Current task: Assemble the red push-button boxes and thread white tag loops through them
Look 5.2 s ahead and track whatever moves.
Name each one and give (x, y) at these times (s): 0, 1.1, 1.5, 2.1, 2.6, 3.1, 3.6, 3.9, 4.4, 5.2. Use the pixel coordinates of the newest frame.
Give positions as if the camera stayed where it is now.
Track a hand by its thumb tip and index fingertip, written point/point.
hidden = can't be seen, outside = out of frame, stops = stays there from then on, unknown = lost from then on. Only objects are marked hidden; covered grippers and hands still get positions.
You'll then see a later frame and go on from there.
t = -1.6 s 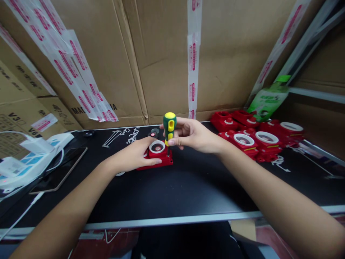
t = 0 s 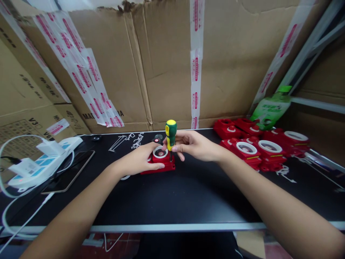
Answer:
green and yellow screwdriver: (171, 138) (172, 133) (170, 137) (175, 135) (178, 138) (179, 139) (187, 133) (187, 139) (186, 140) hidden
red push-button box: (160, 163) (163, 158) (163, 158) (165, 158) (170, 162) (169, 167) stops
thin white T-shaped pin: hidden hidden hidden hidden hidden hidden hidden hidden (119, 140) (155, 144)
left hand: (164, 165)/(166, 151) (170, 160)/(165, 148) (169, 162)/(164, 149) (167, 165)/(166, 149) (173, 167)/(171, 150) (173, 174)/(178, 150) (155, 144)/(156, 137) (123, 137)/(122, 135) (122, 140)/(120, 137) (158, 144)/(158, 142)
right hand: (171, 151)/(166, 144) (167, 146)/(172, 137) (167, 151)/(165, 149) (170, 148)/(166, 144) (174, 152)/(171, 149) (175, 149)/(169, 145) (185, 137)/(191, 138) (188, 144)/(192, 142) (187, 144)/(192, 142) (164, 148)/(169, 155)

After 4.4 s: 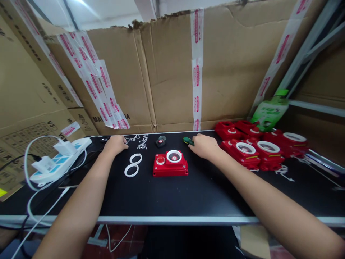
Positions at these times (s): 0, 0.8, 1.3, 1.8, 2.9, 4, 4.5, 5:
thin white T-shaped pin: (125, 141) (160, 144) (179, 130) (178, 130) (180, 127) (180, 137) (190, 153) (195, 157)
white string tag loop: hidden hidden hidden hidden (133, 140) (164, 147) (166, 147) (167, 143)
left hand: (128, 142)/(126, 138) (163, 144)/(163, 142) (137, 141)/(136, 137) unknown
right hand: (189, 145)/(194, 144) (168, 147)/(172, 154) (182, 134)/(184, 142) (182, 134)/(184, 143) (184, 131)/(185, 140) (186, 141)/(188, 147) (193, 151)/(195, 155) (207, 140)/(208, 144)

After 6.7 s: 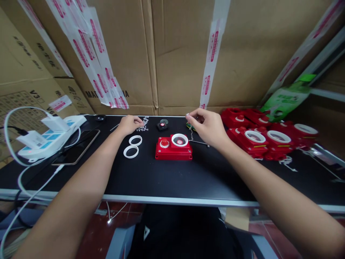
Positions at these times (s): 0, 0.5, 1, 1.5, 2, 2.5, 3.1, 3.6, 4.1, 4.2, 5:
white string tag loop: (191, 132) (191, 132) (192, 132) (193, 132) (190, 125) (189, 130) (181, 126) (179, 126) (177, 128) (178, 128) (175, 130)
left hand: (144, 126)/(143, 125) (138, 119)/(138, 118) (142, 127)/(141, 125) (139, 133)/(139, 129) (149, 118)/(148, 119) (175, 125)/(173, 119) (178, 130)/(178, 115) (179, 128)/(175, 125) (179, 127)/(174, 129) (179, 127)/(175, 130) (180, 130)/(176, 133)
right hand: (187, 116)/(188, 120) (189, 116)/(188, 120) (190, 117)/(189, 120) (191, 116)/(190, 120) (190, 109)/(188, 116) (185, 122)/(183, 121) (181, 124)/(179, 123) (179, 125)/(180, 124) (178, 131)/(179, 128) (178, 130)/(180, 129) (181, 133)/(178, 132)

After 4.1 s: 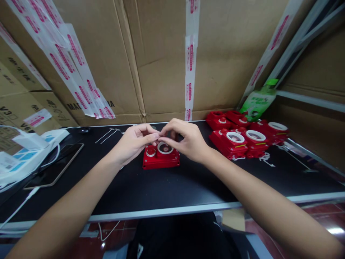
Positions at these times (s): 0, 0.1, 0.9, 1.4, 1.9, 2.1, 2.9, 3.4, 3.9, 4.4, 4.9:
white string tag loop: (160, 137) (160, 136) (158, 139) (161, 137) (161, 137) (160, 141) (160, 144) (161, 139) (128, 138) (147, 151) (151, 153)
left hand: (161, 136)/(157, 138) (161, 136)/(158, 139) (162, 138)/(159, 141) (160, 133)/(160, 138) (156, 129)/(157, 131) (159, 131)/(158, 131) (163, 132)/(160, 134) (150, 123)/(148, 125) (113, 113)/(108, 115) (158, 137)/(156, 139) (163, 142)/(160, 143)
right hand: (161, 139)/(161, 136) (161, 139)/(162, 137) (163, 141)/(160, 140) (163, 141)/(161, 137) (163, 132)/(161, 130) (161, 135)/(159, 134) (161, 137)/(162, 138) (170, 143)/(168, 145) (166, 149)/(162, 152) (167, 149)/(164, 153) (169, 147)/(164, 146)

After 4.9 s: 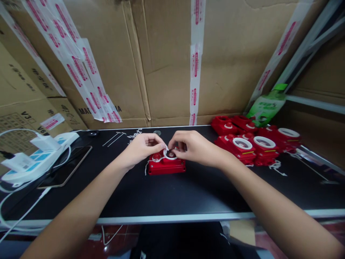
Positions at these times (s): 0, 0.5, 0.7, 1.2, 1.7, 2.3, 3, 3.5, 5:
right hand: (174, 152)/(169, 151) (170, 148)/(170, 149) (169, 146)/(170, 146) (168, 148)/(170, 146) (167, 148)/(170, 144) (168, 146)/(165, 143) (167, 148)/(166, 145) (167, 149)/(168, 147) (165, 146)/(170, 146)

